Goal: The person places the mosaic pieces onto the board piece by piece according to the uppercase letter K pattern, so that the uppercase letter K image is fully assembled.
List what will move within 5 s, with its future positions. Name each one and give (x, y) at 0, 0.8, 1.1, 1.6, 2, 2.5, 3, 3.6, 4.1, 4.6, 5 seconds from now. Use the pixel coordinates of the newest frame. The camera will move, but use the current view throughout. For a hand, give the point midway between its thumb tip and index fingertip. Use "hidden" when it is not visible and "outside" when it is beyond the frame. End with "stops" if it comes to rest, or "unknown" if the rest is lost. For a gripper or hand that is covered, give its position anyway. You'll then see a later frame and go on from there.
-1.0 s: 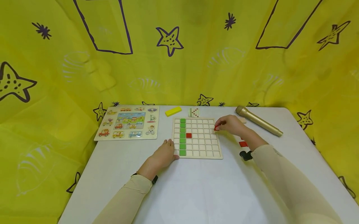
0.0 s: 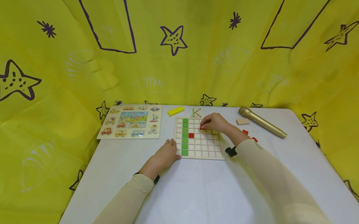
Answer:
right hand: (204, 126) (198, 129) (198, 129) (198, 129) (202, 127) (210, 127) (220, 127) (232, 129) (242, 132) (246, 133) (248, 133)

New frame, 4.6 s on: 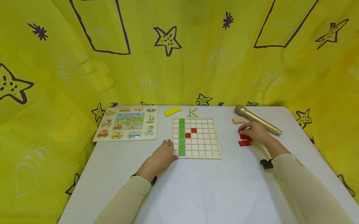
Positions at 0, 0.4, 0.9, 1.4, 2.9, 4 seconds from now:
red square mosaic tile: (241, 131) (241, 131) (238, 131) (228, 127) (204, 124) (199, 125)
right hand: (242, 132) (244, 131) (242, 131) (231, 126) (207, 122) (201, 124)

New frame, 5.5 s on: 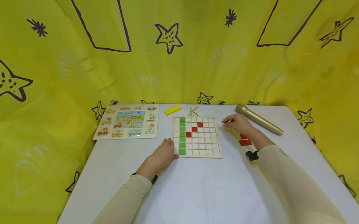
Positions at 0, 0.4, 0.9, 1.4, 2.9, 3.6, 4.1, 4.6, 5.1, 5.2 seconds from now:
red square mosaic tile: (243, 136) (243, 136) (243, 136) (244, 135) (226, 125) (215, 121) (209, 119) (206, 120) stops
right hand: (226, 124) (233, 128) (240, 132) (245, 136) (228, 124) (217, 119) (210, 118) (208, 118) stops

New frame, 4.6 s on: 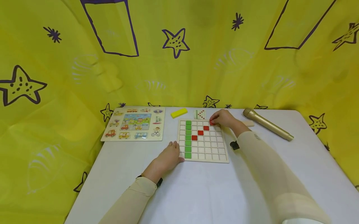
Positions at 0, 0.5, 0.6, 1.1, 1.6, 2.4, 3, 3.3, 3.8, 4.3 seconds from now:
red square mosaic tile: (250, 147) (250, 147) (250, 147) (250, 147) (250, 147) (250, 147) (250, 147) (250, 148) (248, 148) (232, 141)
right hand: (214, 121) (213, 122) (213, 122) (214, 122) (224, 122) (240, 133) (251, 144) (252, 147) (251, 148) (235, 140)

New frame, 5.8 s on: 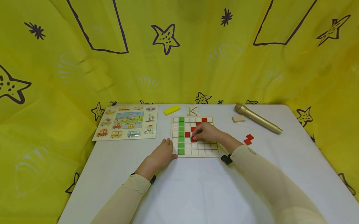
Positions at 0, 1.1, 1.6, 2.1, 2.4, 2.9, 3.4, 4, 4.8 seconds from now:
red square mosaic tile: (247, 142) hidden hidden hidden hidden (248, 143) (248, 143) (231, 140) (205, 144)
right hand: (195, 138) (214, 136) (228, 136) (240, 141) (244, 145) (248, 145) (249, 145) (232, 142) (205, 147)

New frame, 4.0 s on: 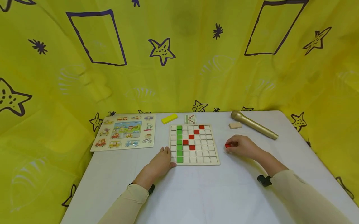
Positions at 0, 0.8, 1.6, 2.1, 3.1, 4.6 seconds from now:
red square mosaic tile: (228, 146) (202, 150) (199, 152) stops
red square mosaic tile: (246, 143) (246, 143) (246, 143) (246, 143) hidden (239, 144)
right hand: (229, 148) (202, 154) (200, 155) (211, 149) (242, 143) (243, 144)

